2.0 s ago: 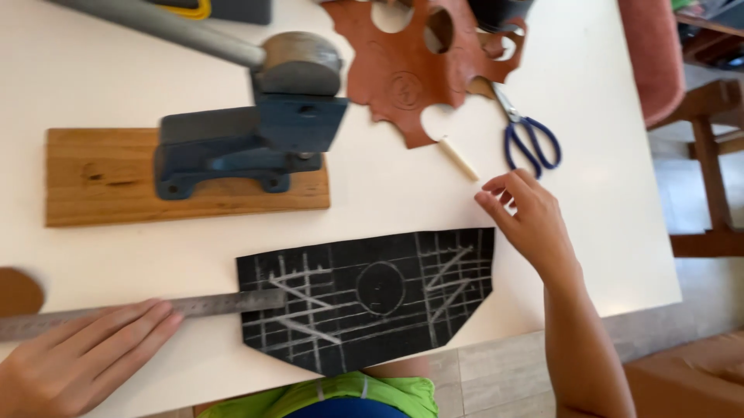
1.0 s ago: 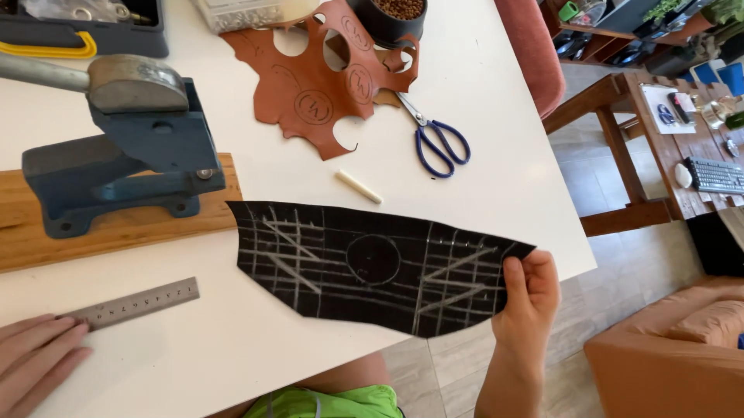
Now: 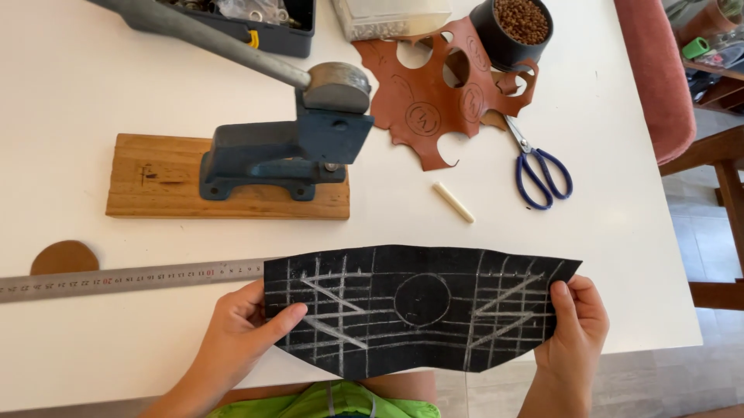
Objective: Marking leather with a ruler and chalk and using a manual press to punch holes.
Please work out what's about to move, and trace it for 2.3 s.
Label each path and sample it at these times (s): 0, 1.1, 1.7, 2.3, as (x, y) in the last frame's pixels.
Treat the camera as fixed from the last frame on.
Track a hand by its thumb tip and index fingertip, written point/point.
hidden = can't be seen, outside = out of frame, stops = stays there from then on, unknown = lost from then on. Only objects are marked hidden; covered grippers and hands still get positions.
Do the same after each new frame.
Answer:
black leather piece with chalk markings: (421, 308) (380, 171) (376, 202) (359, 198)
left hand: (301, 312)/(307, 293) (253, 99)/(290, 134) (303, 123)/(312, 145) (310, 131)/(292, 132)
right hand: (564, 284)/(560, 284) (354, 1)/outside (361, 48)/(357, 46) outside

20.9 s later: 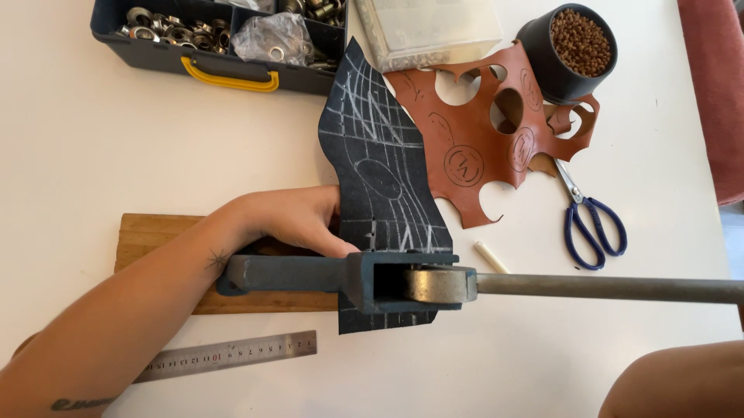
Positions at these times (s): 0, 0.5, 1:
left hand: (364, 267)/(390, 245) (367, 263)/(387, 252) (353, 264)/(365, 261)

